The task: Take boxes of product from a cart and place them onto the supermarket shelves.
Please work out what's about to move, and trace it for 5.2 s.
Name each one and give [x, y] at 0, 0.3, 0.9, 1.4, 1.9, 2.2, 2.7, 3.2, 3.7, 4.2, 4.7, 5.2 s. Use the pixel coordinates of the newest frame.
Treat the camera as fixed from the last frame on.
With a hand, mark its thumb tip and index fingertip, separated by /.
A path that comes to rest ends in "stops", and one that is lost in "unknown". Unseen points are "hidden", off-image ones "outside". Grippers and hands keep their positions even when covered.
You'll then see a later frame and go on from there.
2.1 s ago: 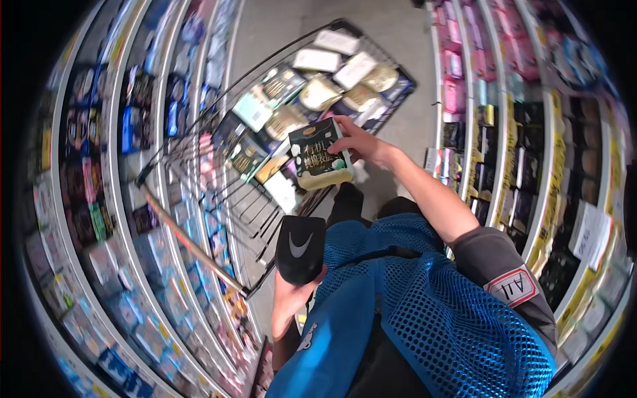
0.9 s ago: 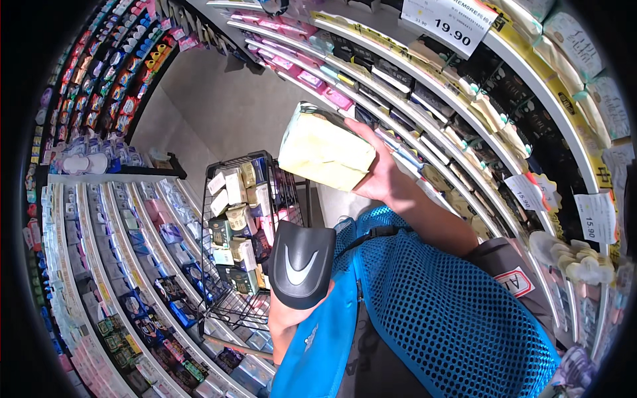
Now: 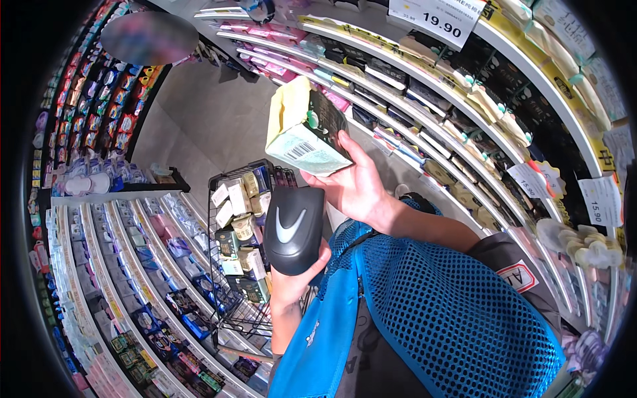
black handheld barcode scanner: [294, 229] [269, 216] [274, 238] [277, 238] [283, 233] [286, 232] [286, 233] [279, 235] [277, 239] [290, 262] [298, 319] [312, 346]
dark green sanitary pad pack: [307, 129] [304, 133] [455, 90] [462, 47] [477, 52] [479, 52] [477, 50] [475, 51] [487, 58] hidden hidden hidden
left hand: [329, 255]/[314, 225] [296, 240]/[306, 235] [295, 256]/[292, 243] [298, 256]/[292, 241] [305, 253]/[299, 240] [306, 251]/[300, 237] [306, 251]/[299, 238] [298, 253]/[292, 242] [296, 256]/[290, 244] [304, 278]/[300, 267] [308, 323]/[305, 317] [322, 342]/[321, 343]
right hand: [344, 132]/[315, 137] [334, 149]/[312, 148] [456, 110]/[470, 91] [467, 53]/[477, 37] [482, 43]/[485, 45] [484, 42]/[490, 43] [480, 40]/[485, 39] [475, 39]/[479, 35] [484, 58]/[495, 51] [433, 125]/[435, 101] [275, 274]/[275, 265] [299, 293]/[286, 267]

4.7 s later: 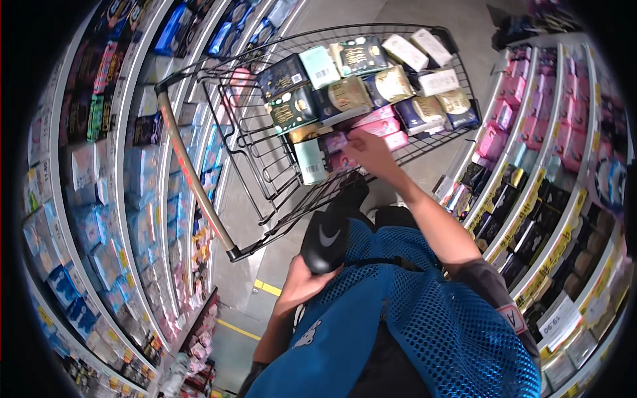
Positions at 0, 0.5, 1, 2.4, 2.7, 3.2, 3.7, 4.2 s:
black handheld barcode scanner: [325, 242] [284, 264] [281, 263] [482, 290] [505, 284] [545, 215] [570, 185] [573, 221]
dark green sanitary pad pack: [310, 161] [309, 158] [327, 158] [560, 287] [553, 271] [585, 248] [590, 237] [582, 247]
left hand: [339, 268]/[336, 253] [309, 283]/[300, 276] [306, 283]/[298, 277] [463, 314]/[483, 290] [484, 306]/[506, 287] [526, 240]/[540, 224] [556, 204]/[562, 200] [557, 238]/[562, 237]
right hand: [344, 151]/[349, 140] [303, 168]/[331, 138] [317, 159]/[338, 128] [554, 279]/[565, 256] [547, 264]/[555, 250] [576, 252]/[580, 231] [570, 249]/[580, 228] [563, 252]/[571, 234]

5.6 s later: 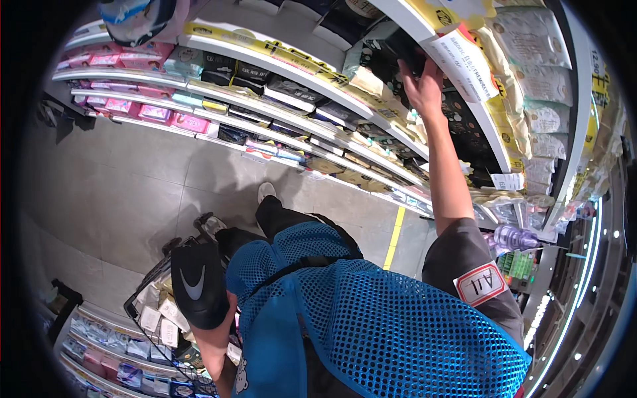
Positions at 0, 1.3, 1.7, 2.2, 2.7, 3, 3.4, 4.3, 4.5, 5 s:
black handheld barcode scanner: [199, 285] [202, 271] [204, 272] [204, 275] [233, 280] [272, 303] [297, 337] [306, 391] [300, 390] [322, 387]
dark green sanitary pad pack: [400, 55] [404, 83] [377, 75] [368, 70] hidden hidden hidden hidden hidden hidden
gold and navy sanitary pad pack: [224, 354] [224, 354] [224, 354] [224, 354] [224, 354] [224, 354] [224, 354] [229, 352] [236, 356] [244, 371]
left hand: [232, 297]/[216, 283] [233, 291]/[199, 264] [235, 291]/[209, 269] [234, 292]/[210, 270] [268, 306]/[241, 285] [306, 307]/[281, 302] [322, 329]/[312, 329] [318, 386]/[313, 386] [315, 384]/[308, 384] unknown
right hand: [400, 65]/[418, 52] [414, 78]/[426, 58] [386, 62]/[397, 41] [373, 43]/[386, 24] [324, 162]/[318, 152] [272, 222]/[261, 220] [255, 272]/[245, 269] [227, 356]/[224, 343] [235, 358]/[228, 348] [250, 352]/[229, 368]

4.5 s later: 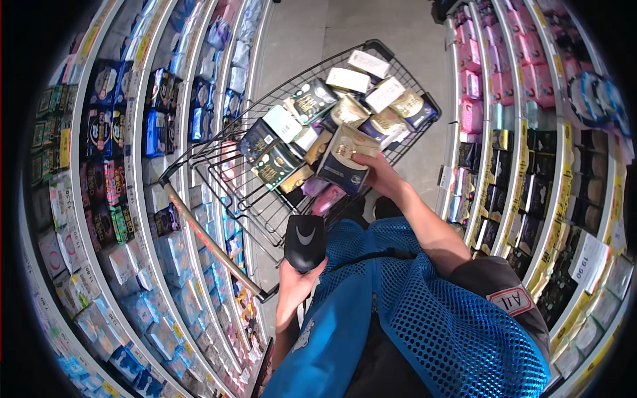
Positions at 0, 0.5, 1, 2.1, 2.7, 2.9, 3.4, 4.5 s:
black handheld barcode scanner: [305, 242] [360, 268] [430, 298] [496, 235] [524, 141] [526, 124] stops
gold and navy sanitary pad pack: [347, 159] [481, 164] [503, 212] [529, 210] [547, 184] [556, 189] [569, 207] [571, 204]
right hand: [356, 157]/[351, 150] [506, 174]/[483, 149] [519, 219]/[518, 178] [540, 213]/[533, 199] [557, 193]/[554, 186] [567, 199]/[562, 193] [578, 218]/[576, 226] [577, 205]/[572, 209]

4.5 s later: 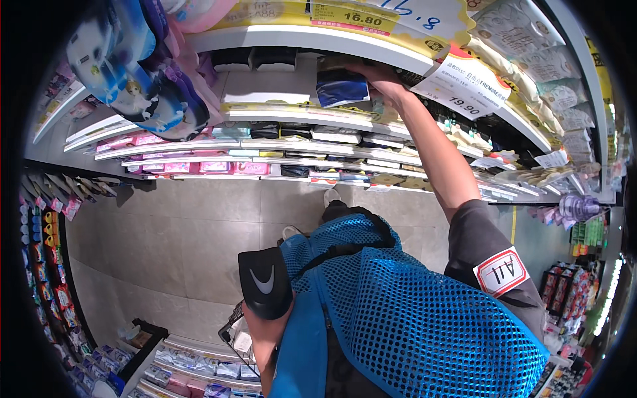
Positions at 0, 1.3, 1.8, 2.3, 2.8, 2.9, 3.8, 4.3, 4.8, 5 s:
black handheld barcode scanner: [265, 282] [275, 286] [275, 285] [279, 281] [277, 280] [275, 280] [272, 280] [270, 278] stops
gold and navy sanitary pad pack: [342, 83] [351, 84] [350, 85] [351, 84] [343, 79] [346, 79] [330, 66] [324, 72] [322, 73] [310, 91]
right hand: [343, 70]/[349, 70] [344, 80]/[344, 48] [332, 73]/[342, 61] [339, 88]/[343, 55] [348, 90]/[336, 50] [349, 90]/[338, 51] [339, 84]/[347, 48] [322, 80]/[337, 52] [339, 68]/[344, 59] [338, 73]/[315, 80]

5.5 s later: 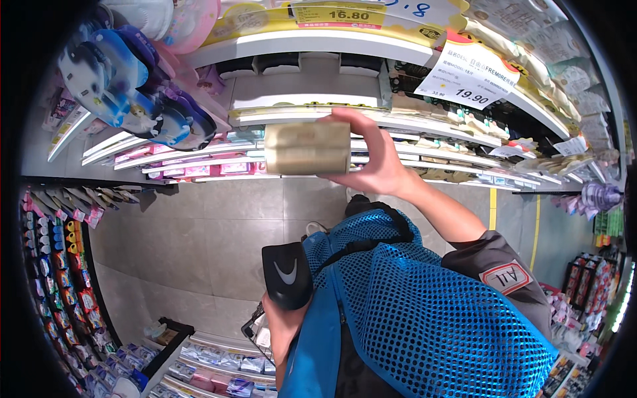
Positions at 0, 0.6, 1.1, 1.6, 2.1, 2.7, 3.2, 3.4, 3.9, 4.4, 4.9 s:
black handheld barcode scanner: [287, 275] [290, 275] [289, 275] [292, 275] [288, 277] [274, 280] [269, 282] [270, 280] stops
gold and navy sanitary pad pack: [308, 148] [325, 153] [326, 170] [330, 175] [318, 180] [306, 201] [346, 133] [368, 98] [367, 52] [362, 54] [359, 56]
left hand: [312, 287]/[297, 273] [314, 290]/[301, 277] [314, 290]/[300, 278] [315, 291]/[300, 274] [310, 292]/[297, 279] [293, 297]/[280, 287] [288, 294]/[277, 285] [290, 293]/[279, 283] [287, 288]/[280, 284] stops
right hand: [330, 163]/[331, 109] [343, 140]/[330, 126] [341, 150]/[323, 140] [344, 166]/[337, 146] [335, 167]/[329, 156] [312, 191]/[313, 171] [351, 131]/[368, 109] [373, 95]/[391, 79] [367, 56]/[380, 32] [367, 58]/[371, 30] [367, 63]/[369, 32]

